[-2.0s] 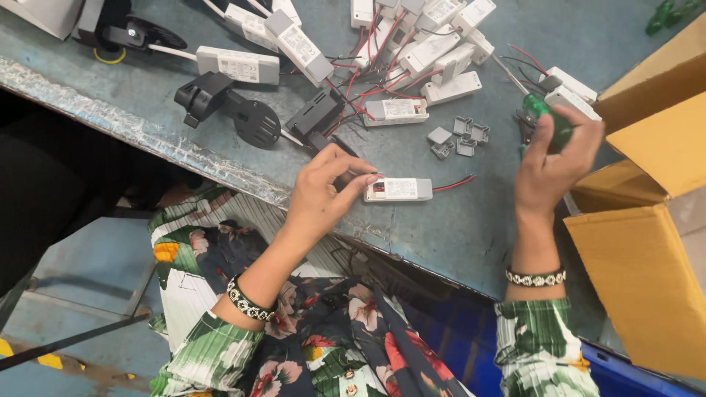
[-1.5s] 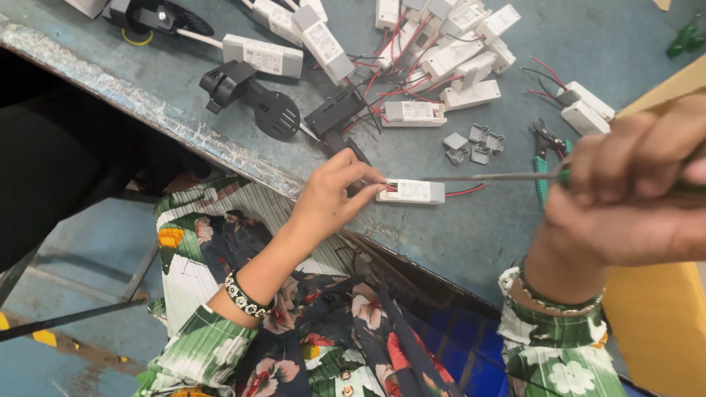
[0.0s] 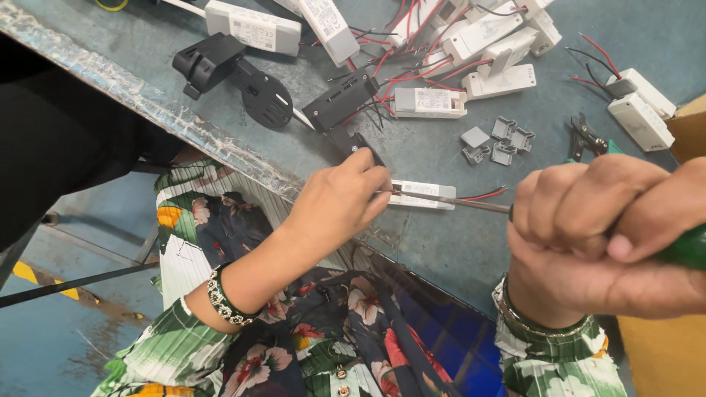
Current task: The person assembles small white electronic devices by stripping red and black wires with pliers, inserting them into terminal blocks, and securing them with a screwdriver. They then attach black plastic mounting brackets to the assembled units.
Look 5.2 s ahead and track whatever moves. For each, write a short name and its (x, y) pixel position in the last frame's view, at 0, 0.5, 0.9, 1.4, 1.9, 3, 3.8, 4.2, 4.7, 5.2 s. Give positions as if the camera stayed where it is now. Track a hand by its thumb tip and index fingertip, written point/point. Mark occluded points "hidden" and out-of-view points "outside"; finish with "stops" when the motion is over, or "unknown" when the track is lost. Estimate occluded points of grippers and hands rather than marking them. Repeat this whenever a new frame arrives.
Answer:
green-handled screwdriver: (513, 211) (509, 218) (502, 221) (581, 233) (522, 198) (526, 184) (525, 189) (511, 197) (508, 194) (506, 192)
black plastic mounting bracket: (344, 116) (343, 117) (344, 116) (342, 118) (338, 126) (334, 131) (334, 131) stops
left hand: (388, 196)/(380, 188) (390, 198)/(384, 191) (385, 194)/(383, 191) (390, 194)/(391, 189) (390, 198)/(392, 192) (389, 199)/(393, 189) (389, 199)/(396, 189) (391, 200)/(388, 191) (381, 194)/(388, 185) (398, 188)/(411, 170)
right hand: outside/(631, 232) (643, 279)/(624, 251) (591, 291)/(610, 260) (669, 250)/(652, 271) (650, 218)/(632, 219) (665, 174)/(627, 185) (664, 189)/(628, 193) (685, 235)/(605, 206) outside/(596, 205) (688, 211)/(589, 212)

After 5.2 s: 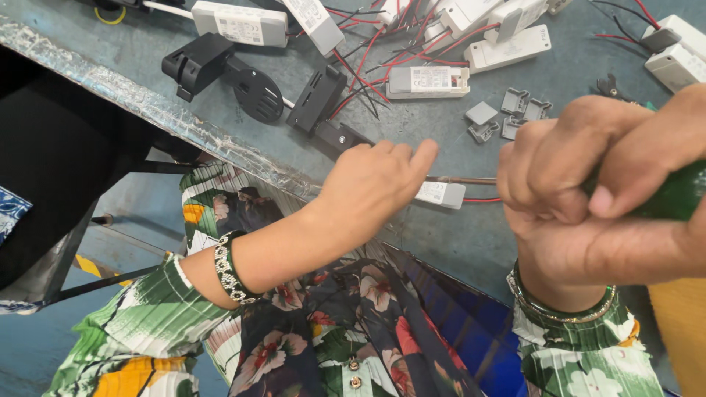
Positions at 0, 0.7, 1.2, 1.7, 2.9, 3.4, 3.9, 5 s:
green-handled screwdriver: (502, 182) (507, 177) (510, 178) (507, 173) (452, 185) (534, 138) hidden (537, 224)
white LED driver box: (437, 193) (424, 192) (431, 194) (431, 192) (419, 172) (432, 172) (436, 190) (420, 170)
black plastic mounting bracket: (325, 119) (319, 122) (334, 115) (333, 107) (323, 107) (323, 100) (342, 101) (340, 112)
left hand: (401, 179)/(412, 159) (367, 189)/(384, 173) (387, 186)/(387, 180) (387, 180)/(390, 174) (384, 170)/(383, 163) (396, 195)/(409, 161) (411, 194)/(426, 167) (324, 130)/(324, 105)
right hand: outside/(605, 199) outside/(607, 190) outside/(613, 186) outside/(615, 180) (427, 192)/(437, 160) (503, 131)/(518, 117) (477, 154)/(491, 129) (407, 181)/(416, 151)

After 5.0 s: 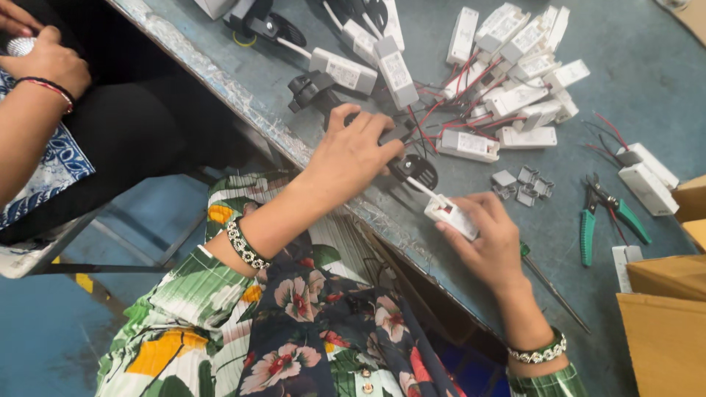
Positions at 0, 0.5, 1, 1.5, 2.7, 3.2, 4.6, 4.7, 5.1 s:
white LED driver box: (452, 218) (433, 148) (372, 22) hidden hidden hidden hidden hidden hidden
black plastic mounting bracket: (399, 160) (375, 56) outside (258, 0) (277, 7) hidden hidden hidden hidden
bunch of assembled bracket-and-driver units: (336, 50) (336, 50) (336, 50) outside outside outside (431, 330) (431, 326) (449, 298)
left hand: (385, 170)/(396, 151) (356, 81)/(371, 45) (284, 1)/outside (242, 11)/outside (238, 26)/(220, 9) (239, 28)/(224, 13) (391, 267)/(398, 257) (386, 262)/(392, 257) (373, 249)/(376, 246)
right hand: (440, 225)/(452, 203) (425, 160)/(439, 130) (348, 50)/(365, 25) (293, 65)/outside (328, 21)/outside outside (428, 369)/(423, 295) (429, 358)/(421, 301) (454, 306)/(452, 307)

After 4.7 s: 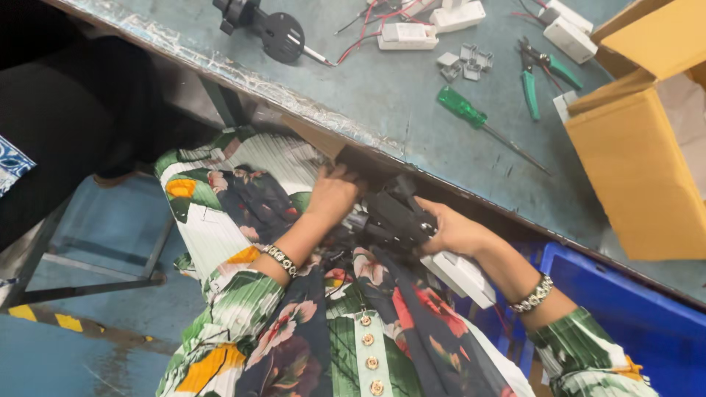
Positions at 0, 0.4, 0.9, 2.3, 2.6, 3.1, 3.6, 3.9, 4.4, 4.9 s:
white LED driver box: (407, 36) (407, 36) (407, 36) (407, 36) (407, 36) (407, 36) (407, 36) (407, 36) (407, 36) (381, 46)
black plastic mounting bracket: (263, 23) (263, 23) (263, 23) (263, 23) (263, 23) (263, 23) (263, 23) (263, 23) (263, 23) (213, 23)
bunch of assembled bracket-and-driver units: (410, 229) (423, 209) (413, 190) hidden hidden hidden hidden hidden hidden hidden
black brackets with white driver attached: hidden hidden hidden outside outside (345, 211) (356, 175) hidden hidden hidden
left hand: (354, 194)/(359, 188) (338, 184)/(340, 181) (333, 178)/(326, 175) (298, 166)/(295, 166) (294, 166)/(292, 165) (300, 163)/(300, 160) (297, 164)/(296, 164) (297, 164)/(294, 162) (267, 114)/(264, 103) (293, 51)/(296, 50)
right hand: (417, 255)/(396, 211) (429, 214)/(428, 216) (387, 215)/(390, 210) outside outside (345, 212)/(324, 216) (354, 209)/(355, 203) (351, 210)/(352, 201) (374, 153)/(368, 148) (389, 57)/(383, 22)

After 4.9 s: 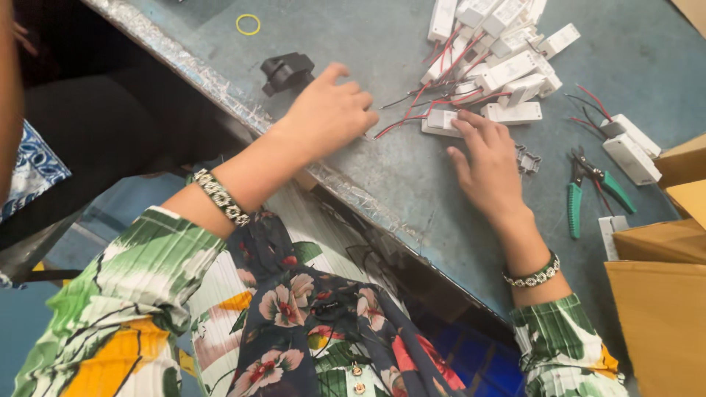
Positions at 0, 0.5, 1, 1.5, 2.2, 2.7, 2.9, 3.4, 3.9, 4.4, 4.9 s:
green-handled screwdriver: (514, 239) (514, 239) (514, 239) (514, 239) (514, 239) (504, 219) (549, 195) (518, 157) (497, 156) (497, 161) (477, 159)
white LED driver box: (443, 124) (457, 136) (421, 161) (420, 169) (412, 179) (414, 184) (415, 187) (417, 193) stops
black plastic mounting bracket: (293, 79) (286, 93) (307, 119) (313, 121) (319, 121) (304, 118) (304, 120) (307, 119) (309, 120) (308, 121) (306, 126)
left hand: (359, 121)/(362, 122) (367, 130)/(365, 121) (396, 136)/(395, 127) (403, 135)/(399, 131) (404, 154)/(402, 146) (390, 160)/(388, 154) (388, 163)/(388, 157) (390, 166)/(388, 158) (391, 165)/(388, 157) (390, 163)/(389, 158) (379, 165)/(386, 165)
right hand: (452, 151)/(454, 119) (472, 158)/(449, 148) (415, 136)/(418, 129) (412, 138)/(417, 135) (429, 198)/(426, 167) (492, 223)/(505, 206) (542, 208)/(548, 192) (667, 181)/(600, 173) (684, 152)/(584, 143) (675, 161)/(584, 153) (658, 162)/(549, 172)

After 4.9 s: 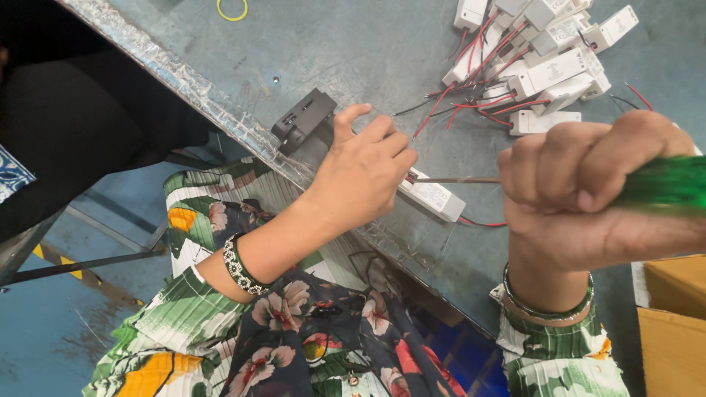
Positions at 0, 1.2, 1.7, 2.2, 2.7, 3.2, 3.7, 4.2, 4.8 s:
green-handled screwdriver: (505, 181) (492, 180) (541, 166) (518, 158) (510, 160) (505, 161) (504, 164) (499, 172) (510, 219)
white LED driver box: (431, 197) (430, 196) (426, 192) (428, 190) (426, 190) (425, 190) (431, 195) (429, 198) (424, 184)
black plastic mounting bracket: (308, 125) (310, 122) (307, 117) (307, 115) (301, 118) (294, 149) (322, 117) (335, 102) (327, 98)
left hand: (390, 169)/(398, 169) (390, 164)/(399, 166) (397, 167)/(393, 167) (399, 167)/(395, 164) (389, 164)/(383, 161) (375, 165)/(378, 160) (407, 156)/(398, 161) (410, 168)/(405, 164) (396, 149)/(397, 148)
right hand: outside/(593, 199) outside/(568, 199) outside/(658, 164) outside/(617, 147) outside/(601, 155) outside/(589, 169) outside/(592, 160) outside/(582, 186) (443, 220)/(479, 159)

